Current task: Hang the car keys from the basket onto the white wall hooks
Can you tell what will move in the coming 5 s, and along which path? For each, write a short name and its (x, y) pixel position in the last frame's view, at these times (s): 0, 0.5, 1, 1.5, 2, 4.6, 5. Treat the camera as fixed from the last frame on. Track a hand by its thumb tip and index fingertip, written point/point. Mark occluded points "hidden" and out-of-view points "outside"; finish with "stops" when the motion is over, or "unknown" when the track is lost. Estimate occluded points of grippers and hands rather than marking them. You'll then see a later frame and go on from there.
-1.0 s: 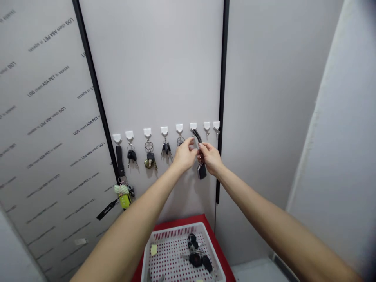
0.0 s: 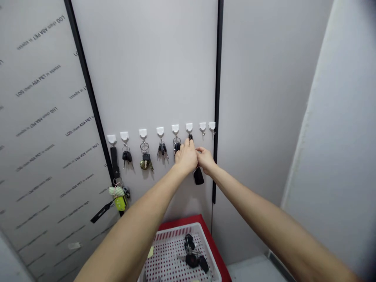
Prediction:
black car fob with leather strap: (198, 172) (192, 164) stops
keys with round black fob: (194, 261) (194, 261) (191, 246) (202, 186) (205, 140) (204, 145) (204, 145)
keys with metal clip: (189, 242) (188, 245) (182, 251) (181, 240) (189, 249) (213, 143) (213, 143)
left hand: (192, 153)/(193, 142) (187, 249)/(189, 234) (174, 258)/(182, 257) (181, 235)/(187, 237) (189, 241)/(195, 242) (125, 195)/(116, 176) (141, 176)/(120, 147)
right hand: (191, 150)/(191, 151) (196, 249)/(193, 245) (195, 240)/(192, 241) (203, 179)/(202, 181) (206, 133)/(206, 137) (169, 208)/(163, 194) (156, 172)/(169, 143)

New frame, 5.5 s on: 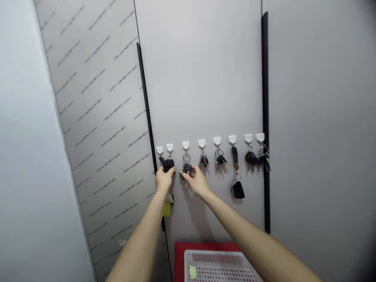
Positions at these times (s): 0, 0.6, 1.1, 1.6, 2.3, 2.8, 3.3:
black car fob with leather strap: (237, 179) (237, 179) (237, 179) (253, 174) (258, 171) (259, 149) (262, 143)
lanyard keychain with green charms: (168, 201) (155, 193) outside stops
keys with wide black heads: (169, 164) (176, 149) (222, 243) hidden hidden hidden hidden
key ring with brass charm: (186, 168) (189, 169) outside (212, 271) stops
small bunch of black keys: (204, 161) (204, 161) (204, 161) (203, 158) (201, 156) (211, 143) (217, 139)
black keys on large ring: (220, 159) (220, 159) (220, 159) (220, 159) (225, 157) (223, 142) (226, 159)
left hand: (174, 168)/(170, 170) (178, 156)/(170, 162) (239, 269)/(231, 263) (235, 195)/(240, 202) (207, 162)/(206, 165) (214, 144)/(216, 149) (220, 143)/(225, 146)
right hand: (183, 174)/(186, 169) (188, 151)/(187, 154) (228, 259)/(227, 257) (243, 181)/(243, 176) (237, 161)/(233, 168) (229, 130)/(230, 138) (238, 129)/(235, 137)

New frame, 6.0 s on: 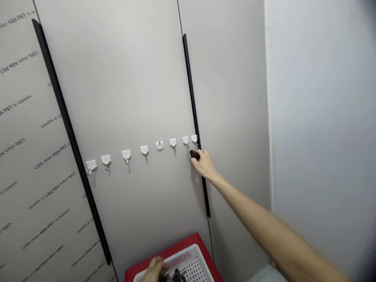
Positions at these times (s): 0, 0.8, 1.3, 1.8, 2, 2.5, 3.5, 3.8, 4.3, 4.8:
black car fob with leather strap: hidden hidden outside outside outside outside (165, 281) (158, 264) (106, 217) (107, 206)
keys with round black fob: (194, 155) (180, 241) hidden hidden hidden hidden hidden hidden hidden hidden
right hand: (193, 157)/(193, 155) (187, 245)/(182, 249) (168, 194)/(174, 215) (156, 183)/(156, 208) (156, 192)/(157, 217) outside outside/(156, 278) (148, 260)/(146, 261) (83, 193)/(92, 186) (85, 184)/(91, 182)

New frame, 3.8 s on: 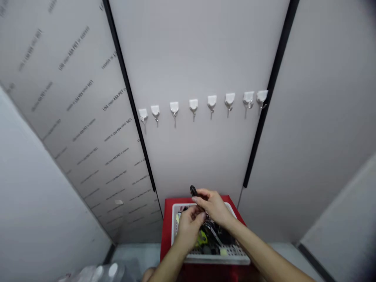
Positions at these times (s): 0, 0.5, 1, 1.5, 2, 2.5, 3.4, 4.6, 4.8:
black car fob with leather strap: (199, 204) (157, 159) (155, 152) (150, 148) stops
lanyard keychain with green charms: (200, 238) (200, 238) (200, 238) (200, 238) (191, 236) (190, 215) (190, 197) (182, 213) (193, 252)
left hand: (204, 213)/(207, 210) (154, 147)/(157, 147) (149, 142)/(151, 144) (154, 183)/(153, 176) (190, 244)/(188, 233) (187, 210)/(189, 215) (175, 183)/(181, 183) (184, 180)/(184, 179) (183, 191)/(186, 190)
right hand: (194, 198)/(191, 199) (143, 133)/(148, 130) (140, 129)/(145, 128) (170, 197)/(168, 196) (195, 247)/(189, 232) (209, 231)/(200, 220) (204, 217)/(200, 218) (188, 196)/(194, 199) (184, 191)/(187, 198)

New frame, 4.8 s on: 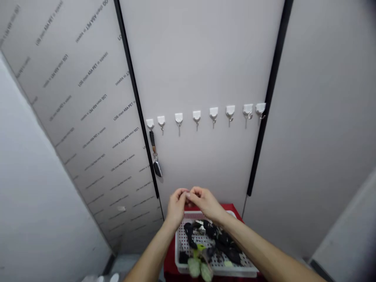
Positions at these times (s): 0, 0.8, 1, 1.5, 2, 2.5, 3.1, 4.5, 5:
lanyard keychain with green charms: (199, 259) (206, 253) (205, 254) (187, 220) (164, 161) (169, 169) stops
keys with metal clip: hidden hidden hidden hidden (186, 229) (186, 229) (192, 227) (194, 178) (181, 140)
left hand: (187, 198)/(191, 197) (200, 233)/(202, 244) (200, 228)/(202, 230) (191, 184)/(188, 183) (158, 131)/(156, 137) (164, 157)/(162, 152) (189, 228)/(192, 227) (197, 180)/(198, 177) (183, 135)/(185, 142)
right hand: (188, 197)/(192, 204) (204, 241)/(202, 246) (201, 230)/(198, 231) (185, 177)/(185, 178) (161, 127)/(165, 131) (169, 153)/(171, 155) (209, 236)/(207, 237) (192, 167)/(192, 166) (180, 133)/(181, 132)

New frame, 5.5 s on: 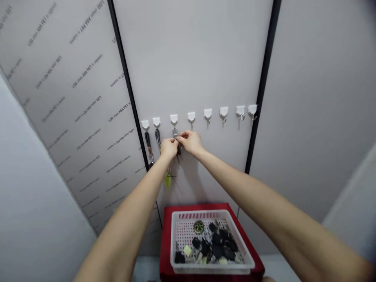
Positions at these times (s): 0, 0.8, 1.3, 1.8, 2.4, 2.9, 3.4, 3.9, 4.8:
key ring with brass charm: (199, 227) (198, 230) (201, 236) (206, 230) (195, 158) (193, 145) (194, 141) stops
small bunch of black keys: hidden hidden hidden hidden hidden hidden (216, 243) (211, 230) (211, 128)
left hand: (179, 141)/(180, 145) (196, 236)/(199, 222) (195, 240)/(200, 238) (201, 234)/(202, 231) (194, 157)/(194, 154) (194, 153)/(190, 143) (205, 252)/(206, 237) (197, 228)/(198, 222) (209, 130)/(212, 136)
right hand: (178, 138)/(178, 138) (203, 235)/(197, 228) (210, 242)/(203, 236) (204, 221)/(205, 221) (195, 142)/(198, 142) (198, 130)/(197, 128) (221, 253)/(213, 240) (212, 223)/(212, 225) (215, 121)/(216, 123)

